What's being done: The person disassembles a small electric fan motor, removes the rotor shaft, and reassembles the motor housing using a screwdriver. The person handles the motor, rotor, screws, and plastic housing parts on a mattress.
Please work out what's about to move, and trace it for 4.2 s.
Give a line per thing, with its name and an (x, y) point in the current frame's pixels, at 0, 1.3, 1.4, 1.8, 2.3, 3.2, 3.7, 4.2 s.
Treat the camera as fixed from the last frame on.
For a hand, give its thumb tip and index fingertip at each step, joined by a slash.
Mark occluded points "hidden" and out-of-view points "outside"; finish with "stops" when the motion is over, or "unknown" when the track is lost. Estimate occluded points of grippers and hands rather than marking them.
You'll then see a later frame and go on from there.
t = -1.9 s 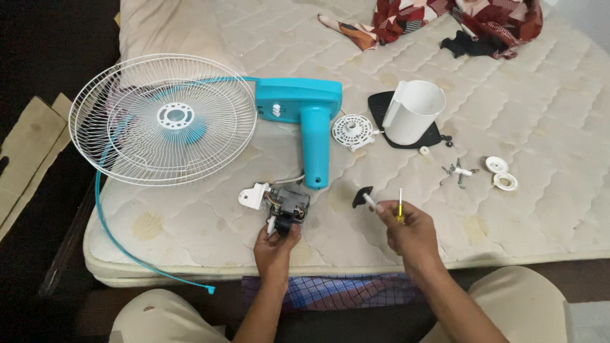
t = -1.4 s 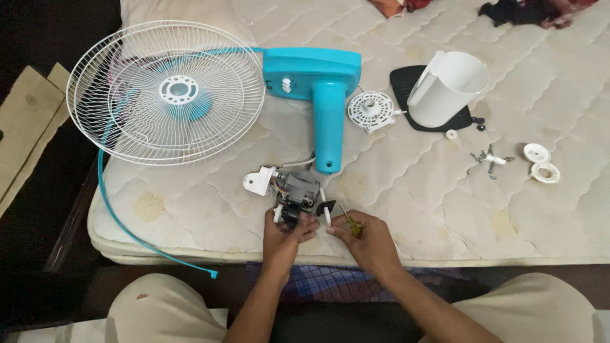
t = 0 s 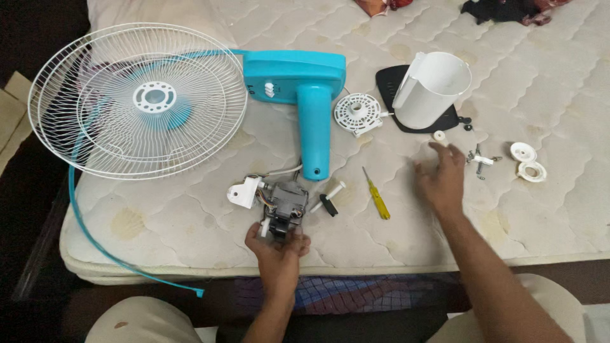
white shaft with black cover plate: (328, 201) (335, 229) (334, 227) (328, 228) (325, 229) (327, 224) stops
small white gear: (439, 135) (365, 233) (360, 231) (348, 231) (358, 222) (354, 224) (361, 220) (354, 223)
left hand: (298, 228)/(265, 223) (320, 227)/(331, 234) (318, 227)/(332, 234) (291, 217)/(316, 238) (291, 220)/(315, 221) (295, 218)/(326, 213) stops
right hand: (418, 165)/(431, 144) (363, 239)/(361, 224) (358, 239)/(355, 221) (347, 241)/(341, 220) (352, 231)/(354, 210) (350, 232)/(349, 212) (354, 226)/(361, 211) (357, 219)/(349, 215)

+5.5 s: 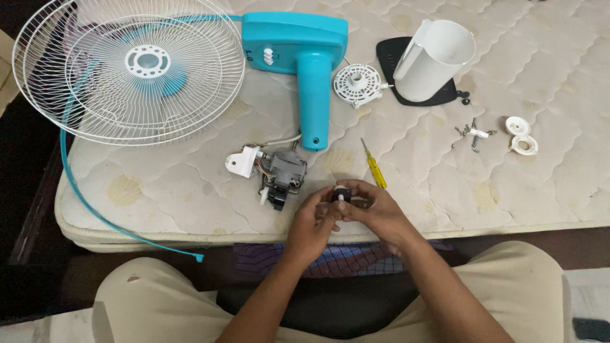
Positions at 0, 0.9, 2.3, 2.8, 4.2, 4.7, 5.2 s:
grey fan motor with black gearbox: (285, 174) (285, 174) (287, 174) (288, 174) (291, 173) (294, 171) (298, 169)
white shaft with black cover plate: (341, 196) (335, 196) (315, 204) (309, 203) (308, 199) (311, 198) (317, 196)
small white gear: (340, 188) (333, 184) (309, 202) (302, 200) (301, 196) (305, 194) (313, 192)
left hand: (340, 205)/(334, 188) (331, 202)/(327, 182) (266, 181)/(266, 192) (279, 185)/(266, 188) (265, 184)/(266, 184) (263, 182)/(267, 183) (273, 187)/(273, 181)
right hand: (337, 204)/(336, 185) (335, 218)/(334, 180) (328, 215)/(323, 204) (319, 215)/(316, 204) (317, 209)/(315, 199) (318, 207)/(314, 201) (324, 204)/(319, 199)

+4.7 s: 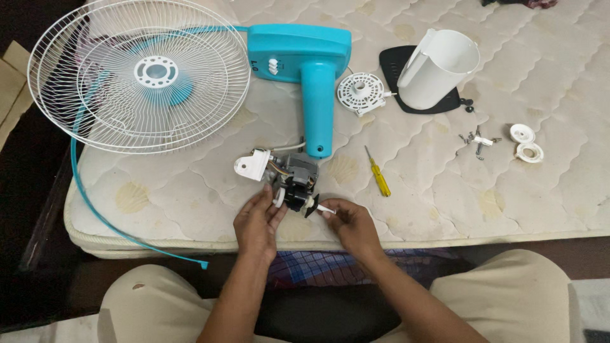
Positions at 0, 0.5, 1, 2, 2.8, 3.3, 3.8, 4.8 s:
grey fan motor with black gearbox: (299, 179) (303, 177) (296, 180) (277, 174) (278, 174) (278, 174) (281, 175) (288, 176)
white shaft with black cover plate: (315, 206) (321, 204) (315, 208) (295, 207) (295, 209) (292, 203) (288, 201) (290, 195)
small white gear: (310, 202) (318, 200) (309, 200) (287, 202) (286, 203) (283, 197) (277, 195) hidden
left hand: (268, 190)/(272, 191) (278, 195)/(278, 189) (308, 192)/(294, 197) (258, 177)/(266, 181) (254, 182)/(262, 185) (255, 185)/(264, 186) (259, 186)/(268, 189) (272, 185)/(278, 190)
right hand: (323, 215)/(319, 209) (329, 212)/(323, 207) (322, 216)/(317, 210) (305, 227)/(303, 210) (302, 229)/(302, 214) (295, 222)/(295, 204) (292, 218)/(291, 200) (295, 205)/(294, 190)

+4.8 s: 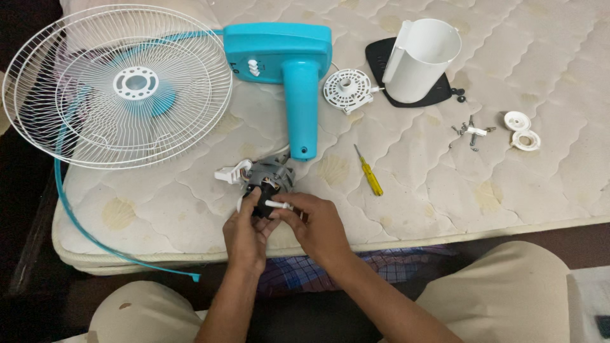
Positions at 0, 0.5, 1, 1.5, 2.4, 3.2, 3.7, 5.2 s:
yellow screwdriver: (369, 173) (369, 173) (369, 173) (369, 173) (364, 175) (356, 175) stops
left hand: (254, 192)/(262, 196) (226, 201)/(270, 203) (239, 210)/(267, 206) (237, 207)/(269, 207) (276, 206)/(276, 210) (267, 197)/(271, 205) (266, 196)/(271, 205) (271, 198)/(273, 205)
right hand: (275, 213)/(274, 197) (278, 216)/(281, 209) (281, 220)/(287, 211) (283, 223)/(288, 214) (346, 185)/(354, 170) (412, 165)/(420, 154) (439, 152)/(447, 149) (462, 163)/(471, 157)

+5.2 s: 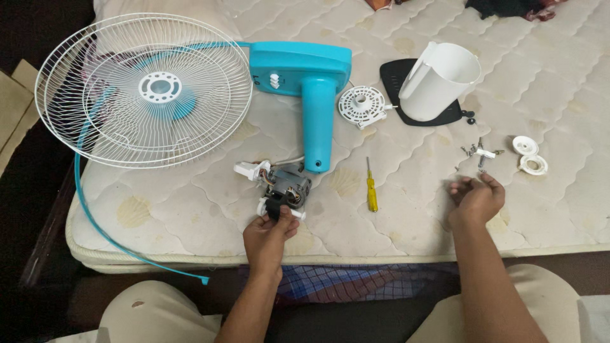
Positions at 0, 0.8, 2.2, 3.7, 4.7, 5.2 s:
grey fan motor with black gearbox: (287, 190) (286, 191) (288, 192) (301, 196) stops
white shaft with black cover plate: (291, 212) (291, 213) (292, 215) (316, 223) stops
left hand: (287, 207)/(288, 214) (288, 208)/(288, 215) (290, 212)/(289, 216) (318, 219)/(303, 219) stops
right hand: (474, 182)/(483, 176) (485, 175)/(495, 172) (475, 171)/(476, 169) (450, 170)/(446, 171) (462, 181)/(473, 179) (457, 178)/(455, 170)

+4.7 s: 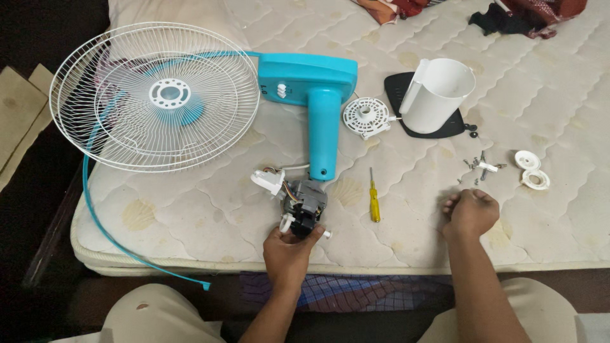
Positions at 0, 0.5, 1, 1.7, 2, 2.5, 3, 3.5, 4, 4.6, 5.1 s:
small white plastic link: (488, 167) (488, 167) (488, 167) (488, 167) (488, 167) (488, 167) (488, 167) (501, 178) (499, 178) (503, 182) hidden
right hand: (463, 193)/(474, 190) (458, 189)/(456, 181) (456, 193)/(470, 178) (470, 189)/(486, 177) (467, 190)/(478, 178) (467, 189)/(474, 178) (464, 186)/(500, 173) (460, 178)/(495, 168) (457, 179)/(484, 165) (456, 181)/(493, 169) (457, 182)/(490, 172)

